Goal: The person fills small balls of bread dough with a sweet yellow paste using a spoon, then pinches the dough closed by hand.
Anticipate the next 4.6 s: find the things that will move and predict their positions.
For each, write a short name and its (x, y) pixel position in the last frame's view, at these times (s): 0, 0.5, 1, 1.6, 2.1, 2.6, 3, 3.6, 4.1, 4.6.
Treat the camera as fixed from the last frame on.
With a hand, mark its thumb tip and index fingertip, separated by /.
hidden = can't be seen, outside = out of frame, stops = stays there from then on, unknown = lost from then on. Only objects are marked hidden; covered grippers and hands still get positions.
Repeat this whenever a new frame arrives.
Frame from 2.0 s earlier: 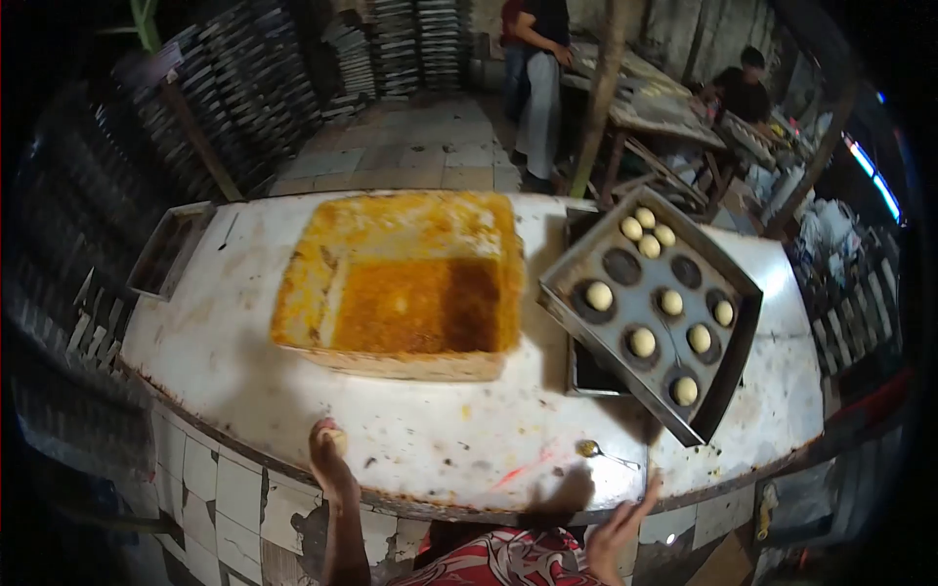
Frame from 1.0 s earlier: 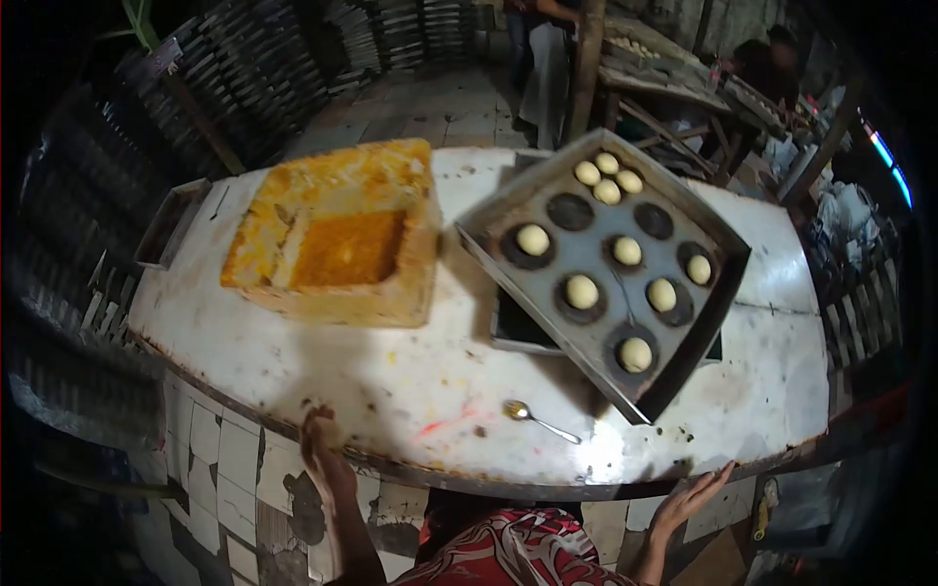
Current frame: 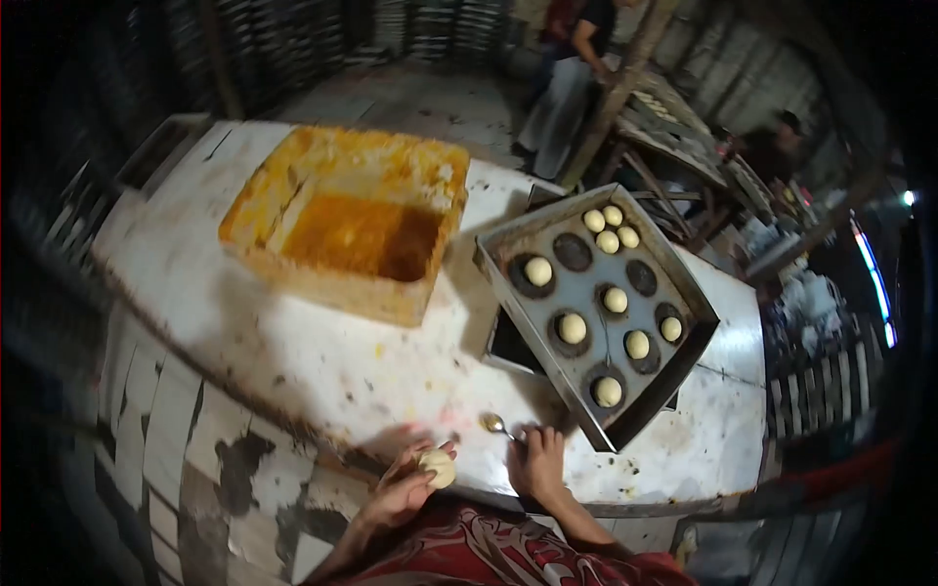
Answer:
metal spoon: (504, 431) (455, 352) (447, 402) (514, 429) stops
pale dough ball: (435, 469) (435, 434) (422, 400) (581, 498) (676, 489) (691, 437) (702, 385) (708, 318) (640, 277) (640, 277)
pale dough ball: (607, 242) (607, 242) (607, 242) (607, 242) (607, 242) (607, 242) (607, 242) (630, 222) (551, 462) (570, 519)
left hand: (432, 476)/(435, 443) (420, 438)/(441, 412) (379, 384)/(414, 377) (604, 508)/(592, 455) (687, 493)/(689, 482) (699, 470)/(711, 449) (642, 282)/(636, 272) (631, 220)/(631, 214) (559, 461)/(550, 436) (572, 525)/(571, 506)
right hand: (517, 445)/(524, 431) (447, 364)/(455, 366) (452, 411)/(452, 410) (627, 473)/(607, 471) (699, 501)/(704, 488) (685, 448)/(686, 438) (682, 457)/(684, 454) (712, 315)/(713, 309) (681, 402)/(680, 382) (612, 481)/(604, 478)

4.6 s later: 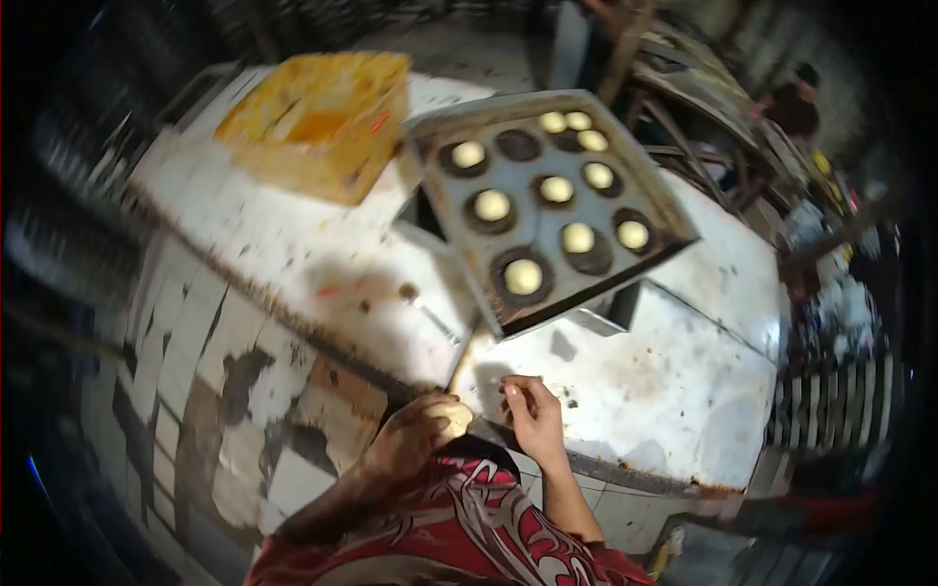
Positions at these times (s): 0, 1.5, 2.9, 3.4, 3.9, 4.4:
metal spoon: (427, 311) (318, 118) (389, 297) stops
pale dough ball: (448, 420) (244, 213) (635, 407) (617, 392) (589, 369) (516, 140)
pale dough ball: (553, 122) (553, 122) (553, 122) (553, 122) (539, 94) (296, 293)
left hand: (444, 426)/(453, 405) (205, 212)/(252, 205) (644, 420)/(648, 405) (591, 159)/(588, 148) (530, 86)/(529, 86) (299, 285)/(305, 273)
right hand: (510, 388)/(504, 384) (298, 110)/(307, 115) (630, 451)/(635, 437) (651, 405)/(654, 407) (603, 337)/(602, 327) (450, 140)/(464, 145)

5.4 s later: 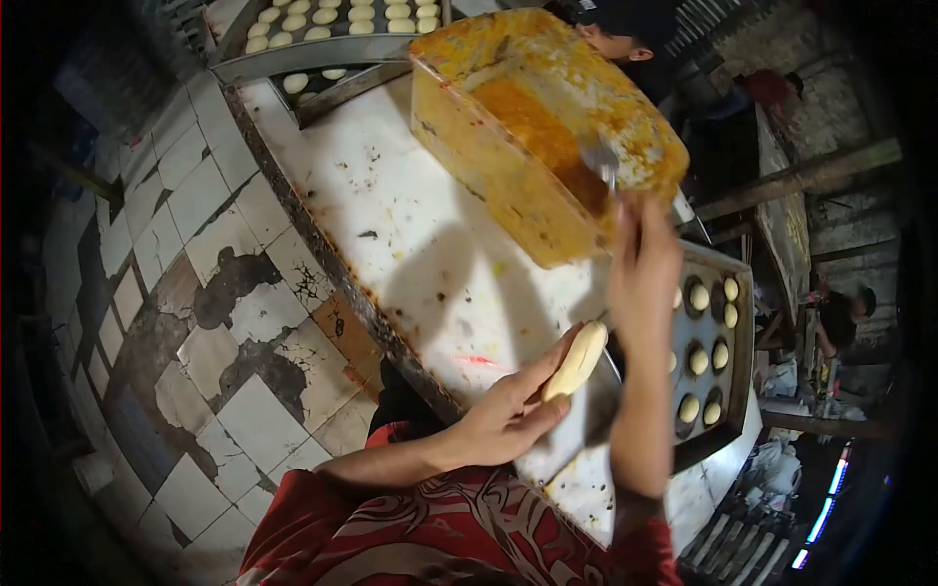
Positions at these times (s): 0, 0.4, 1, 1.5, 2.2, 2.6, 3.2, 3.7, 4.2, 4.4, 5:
metal spoon: (608, 176) (608, 216) (605, 274) (558, 362) (554, 413) stops
pale dough ball: (576, 362) (434, 292) (572, 242) (487, 329) (526, 505) (481, 414) (591, 488) (645, 559) (653, 563) (654, 560) (643, 543)
left hand: (563, 402)/(572, 336) (427, 291)/(453, 287) (518, 219)/(572, 226) (471, 327)/(502, 306) (519, 503)/(541, 491) (460, 403)/(488, 408) (590, 464)/(602, 472) (661, 532)/(658, 545) (650, 557)/(644, 564) (665, 548)/(655, 552) (650, 528)/(647, 540)
right hand: (609, 213)/(610, 203) (527, 184)/(513, 175) (627, 289)/(623, 279) (565, 381)/(550, 384) (539, 480)/(527, 474) (493, 438)/(504, 420) (559, 535)/(597, 532) outside/(626, 585) (660, 571)/(669, 565) (654, 567)/(659, 563) (629, 560)/(645, 554)

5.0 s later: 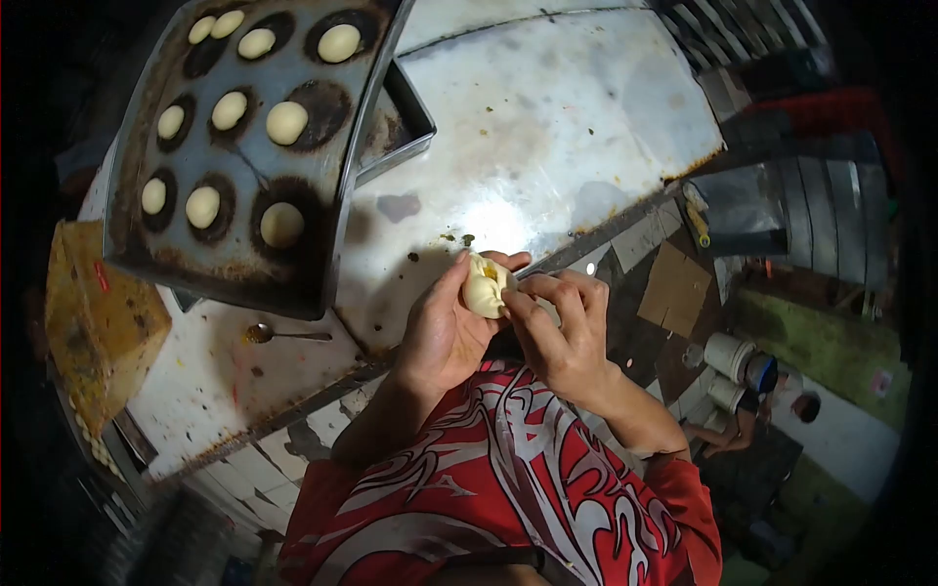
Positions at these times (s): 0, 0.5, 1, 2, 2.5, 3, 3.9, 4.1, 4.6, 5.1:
pale dough ball: (487, 287) (651, 313) (629, 259) (522, 148) (551, 192) (629, 190) hidden hidden (594, 140) outside
left hand: (466, 253)/(502, 258) (639, 279)/(645, 287) (615, 249)/(620, 228) (492, 136)/(511, 123) (551, 198)/(542, 149) (638, 185)/(624, 169) (537, 271)/(482, 223) (535, 275)/(489, 224) (233, 19)/(216, 9) unknown
right hand: (514, 324)/(515, 295) (666, 297)/(673, 282) (647, 273)/(649, 258) (564, 174)/(571, 139) (569, 196)/(574, 171) (646, 204)/(649, 196) (561, 178)/(554, 164) (590, 172)/(582, 154) (577, 105)/(559, 124) outside/(226, 7)

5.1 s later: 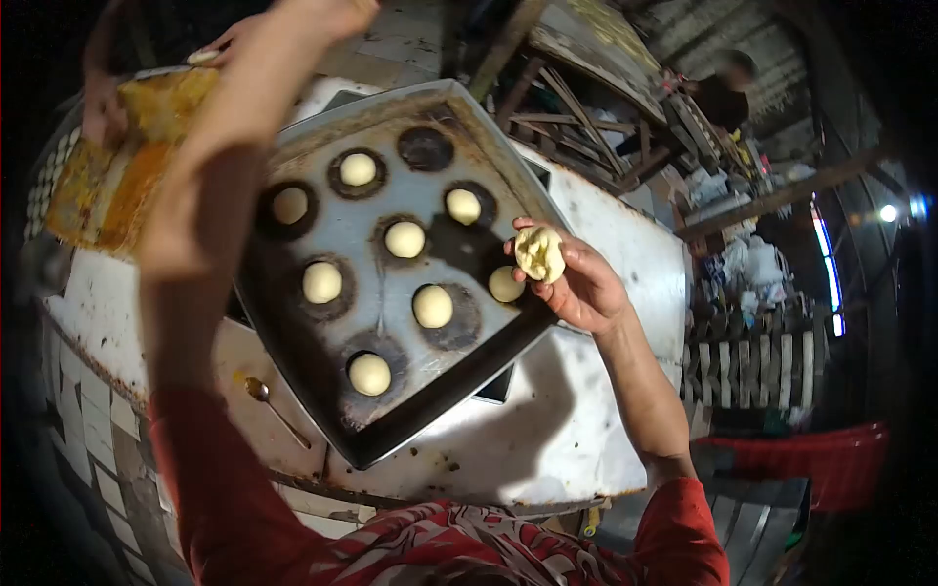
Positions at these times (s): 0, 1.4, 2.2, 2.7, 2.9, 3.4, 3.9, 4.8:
pale dough ball: (538, 253) (591, 507) (497, 510) (548, 514) (591, 477) (569, 392) (528, 323) (414, 148)
left hand: outside (590, 506)/(592, 499) (499, 489)/(511, 468) (568, 530)/(584, 483) (606, 478)/(593, 457) (589, 415)/(597, 374) (490, 494)/(490, 448) (437, 502)/(443, 465)
right hand: (571, 230)/(520, 223) (595, 523)/(608, 511) (511, 534)/(518, 514) (568, 531)/(574, 522) (604, 492)/(614, 483) (599, 369)/(591, 359) (574, 400)/(579, 390) (411, 118)/(430, 104)

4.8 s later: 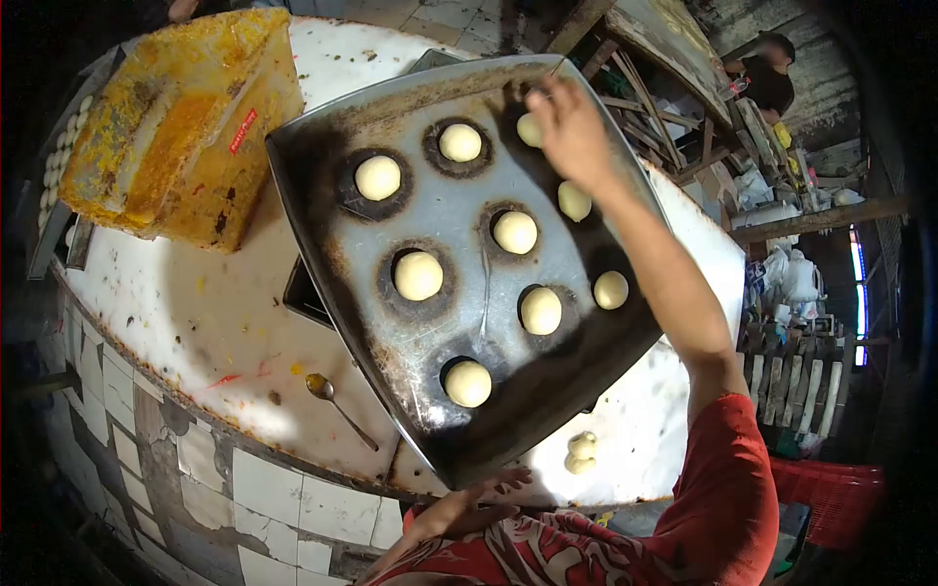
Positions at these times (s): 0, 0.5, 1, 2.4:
metal spoon: (339, 407) (339, 407) (319, 414) (505, 301)
left hand: (515, 512)/(525, 475) (469, 524)/(474, 513) (258, 530)/(277, 534) (256, 501)/(277, 501)
right hand: (533, 95)/(547, 81) (576, 441)/(558, 444) (340, 434)/(351, 424) (537, 319)/(542, 316)

